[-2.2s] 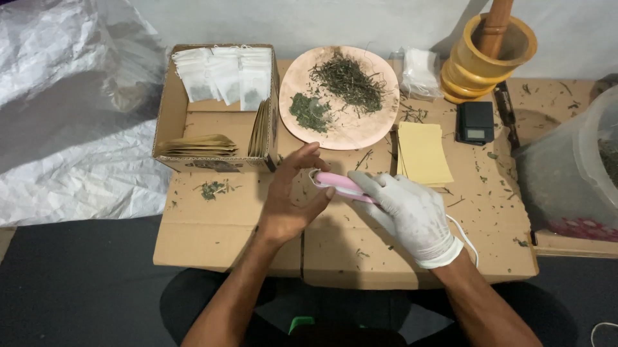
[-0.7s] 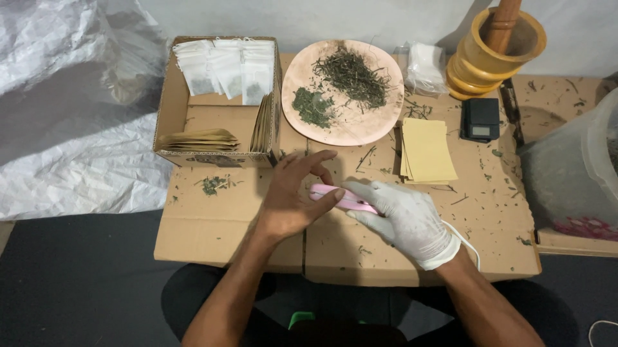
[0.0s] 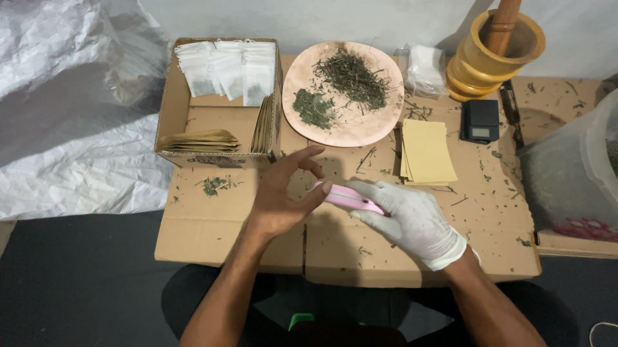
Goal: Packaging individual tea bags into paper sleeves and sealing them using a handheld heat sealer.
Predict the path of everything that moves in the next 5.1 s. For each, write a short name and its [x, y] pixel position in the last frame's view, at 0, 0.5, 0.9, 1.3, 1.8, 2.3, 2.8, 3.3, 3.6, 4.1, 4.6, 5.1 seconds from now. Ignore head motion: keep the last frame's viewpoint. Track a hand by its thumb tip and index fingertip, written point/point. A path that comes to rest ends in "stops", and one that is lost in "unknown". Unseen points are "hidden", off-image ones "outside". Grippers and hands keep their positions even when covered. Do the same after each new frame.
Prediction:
pink handheld heat sealer: [361, 201] [379, 194] [389, 194] [388, 197] [398, 208] [517, 211] [515, 195] [503, 197] [508, 195] stops
white tea bag: hidden [346, 201] [344, 200] [347, 201] [350, 202] [336, 181] [334, 181] [335, 180] [330, 178] [325, 174] [329, 177] [358, 208]
tan paper sleeve: [428, 150] [428, 150] [428, 150] [428, 150] [428, 150] [428, 150] [428, 150] [428, 150] [428, 150] [429, 152] [430, 155] [397, 184]
left hand: [327, 188]/[321, 152] [345, 204]/[344, 168] [347, 204]/[351, 190] [349, 202]/[354, 191] [356, 201]/[355, 200] [334, 188]/[338, 181] [339, 179]/[330, 191] [339, 178]/[332, 190] [337, 176]/[331, 184] [329, 175]/[325, 179] [334, 178]/[329, 181] [363, 214]/[356, 214]
right hand: [358, 216]/[347, 185] [364, 215]/[359, 182] [365, 215]/[360, 183] [371, 209]/[356, 196] [372, 218]/[371, 182] [478, 207]/[492, 179] [469, 194]/[496, 179] [465, 194]/[494, 180] [464, 178]/[475, 157] [438, 192]/[435, 151] [457, 187]/[446, 162] [430, 189]/[424, 137]

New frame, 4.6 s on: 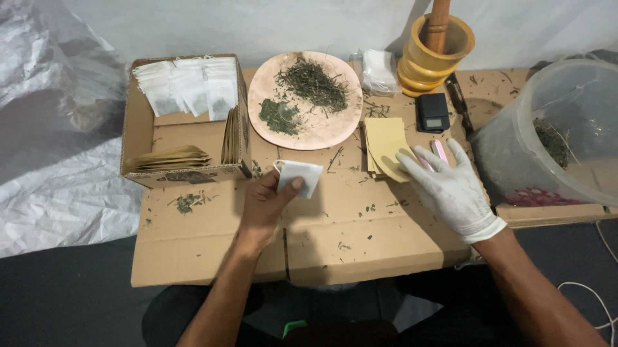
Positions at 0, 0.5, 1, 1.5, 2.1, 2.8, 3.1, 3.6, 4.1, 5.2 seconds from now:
white tea bag: [298, 179] [327, 204] [329, 207] [325, 207] [325, 202] [352, 147] [324, 179] [363, 204] hidden hidden
tan paper sleeve: [389, 149] [361, 178] [337, 212] [331, 223] [331, 220] [314, 203] [318, 204] [325, 180] [328, 192] [330, 204]
left hand: [303, 180]/[300, 184] [333, 209]/[326, 210] [330, 213]/[329, 209] [331, 217]/[332, 200] [326, 210]/[329, 199] [284, 171]/[296, 180] [282, 170]/[304, 181] [314, 196]/[306, 189] [331, 193]/[323, 198] [351, 228]/[343, 173]
right hand: [417, 176]/[404, 154] [390, 179]/[380, 133] [357, 201]/[343, 164] [334, 215]/[311, 193] [341, 201]/[325, 165] [370, 175]/[362, 152] [343, 191]/[337, 184] [359, 188]/[367, 193] [334, 209]/[355, 213] [339, 208]/[340, 193]

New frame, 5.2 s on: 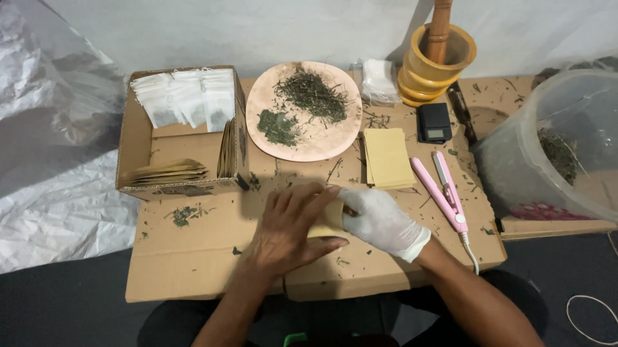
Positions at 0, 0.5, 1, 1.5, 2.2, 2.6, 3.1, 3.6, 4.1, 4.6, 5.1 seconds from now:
white tea bag: hidden hidden hidden [347, 183] [359, 199] [352, 192] [336, 191] [323, 188] hidden hidden hidden
tan paper sleeve: [326, 219] [331, 225] [333, 229] [321, 212] [330, 221] [328, 217] [319, 207] [312, 203] [310, 196] [307, 192] [315, 210]
left hand: [348, 243]/[339, 188] [347, 244]/[346, 201] [344, 247]/[346, 200] [336, 229]/[326, 180] [348, 246]/[333, 185] [350, 243]/[328, 179] [342, 227]/[311, 173] [338, 211]/[308, 174] [327, 208]/[310, 175] [328, 204]/[308, 174] [325, 224]/[336, 179]
right hand: [336, 220]/[337, 205] [346, 228]/[337, 221] [352, 235]/[342, 218] [349, 188]/[345, 173] [368, 199]/[362, 193] [363, 194]/[352, 184] [347, 188]/[327, 171] [328, 198]/[324, 187] [319, 217]/[320, 196] [308, 210]/[312, 204] [330, 228]/[338, 227]

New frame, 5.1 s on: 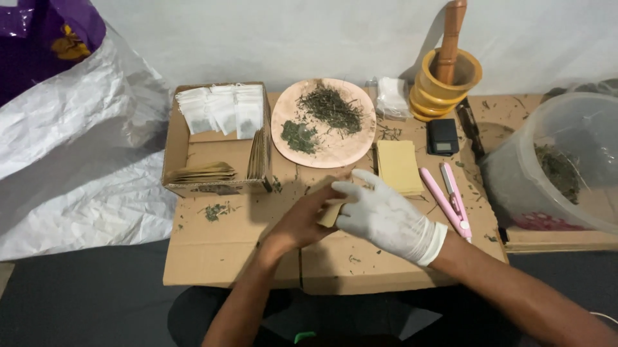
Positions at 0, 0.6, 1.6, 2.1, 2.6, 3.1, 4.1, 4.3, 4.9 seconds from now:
tan paper sleeve: [331, 212] [333, 223] [334, 222] [335, 221] [334, 221] [339, 221] [345, 244] stops
left hand: [341, 226]/[351, 185] [342, 235]/[353, 207] [342, 234]/[352, 204] [341, 234]/[349, 198] [342, 234]/[350, 201] [357, 246]/[365, 222] [331, 212]/[336, 209] [326, 213]/[330, 214] [329, 217]/[333, 218]
right hand: [344, 226]/[352, 225] [345, 239]/[348, 231] [344, 235]/[352, 233] [347, 229]/[359, 228] [345, 229]/[351, 224] [354, 229]/[351, 202] [349, 220]/[353, 221] [351, 220]/[349, 212] [355, 221]/[355, 223]

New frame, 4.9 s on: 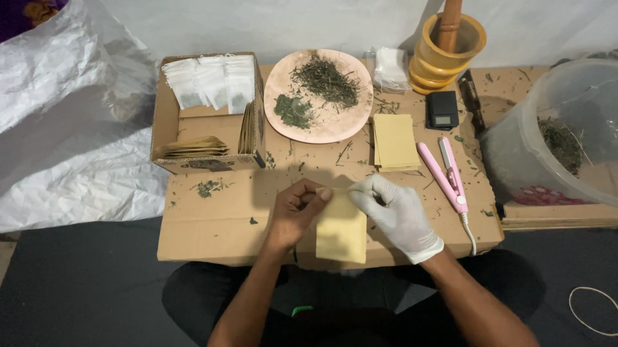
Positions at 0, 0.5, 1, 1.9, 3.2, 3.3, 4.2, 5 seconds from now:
pink handheld heat sealer: [448, 178] [448, 178] [448, 178] [448, 178] [447, 189] [432, 197] [386, 198] [379, 200]
tan paper sleeve: [341, 225] [348, 206] [349, 208] [349, 211] [348, 196] [348, 197] [355, 213] [353, 213]
left hand: [326, 193]/[330, 195] [344, 200]/[344, 201] [343, 193]/[339, 205] [340, 191]/[342, 198] [340, 195]/[339, 197] [341, 195]/[330, 205] [351, 206]/[348, 202] [352, 214]/[348, 180]
right hand: [352, 198]/[352, 199] [359, 193]/[360, 176] [349, 203]/[358, 213] [356, 187]/[360, 197] [441, 207]/[438, 179] [422, 219]/[422, 185] [372, 213]/[375, 191] [367, 211]/[368, 195]

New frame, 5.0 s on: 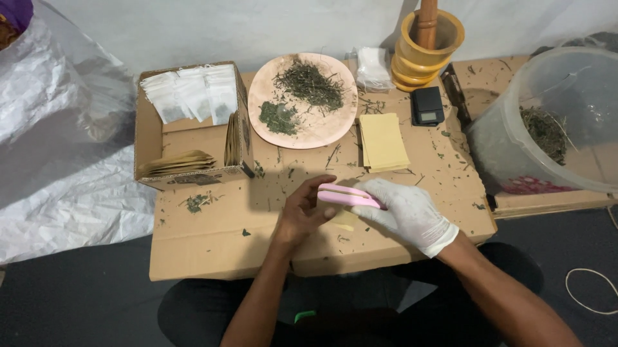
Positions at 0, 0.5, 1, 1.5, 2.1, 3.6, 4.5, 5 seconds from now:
pink handheld heat sealer: [365, 199] [359, 201] [354, 201] [350, 196] [355, 194] stops
tan paper sleeve: [341, 214] [338, 215] [336, 213] [331, 204] hidden [333, 195] stops
left hand: [339, 215]/[334, 181] [337, 213]/[334, 192] [333, 210]/[331, 188] [343, 197]/[334, 183] [354, 199]/[338, 183] [333, 195]/[327, 170] [353, 201]/[336, 178] [329, 195]/[323, 178]
right hand: [354, 211]/[354, 194] [349, 214]/[350, 200] [344, 214]/[348, 201] [341, 208]/[352, 198] [349, 201]/[352, 192] [351, 201]/[353, 187] [354, 195]/[350, 183] [356, 197]/[349, 181]

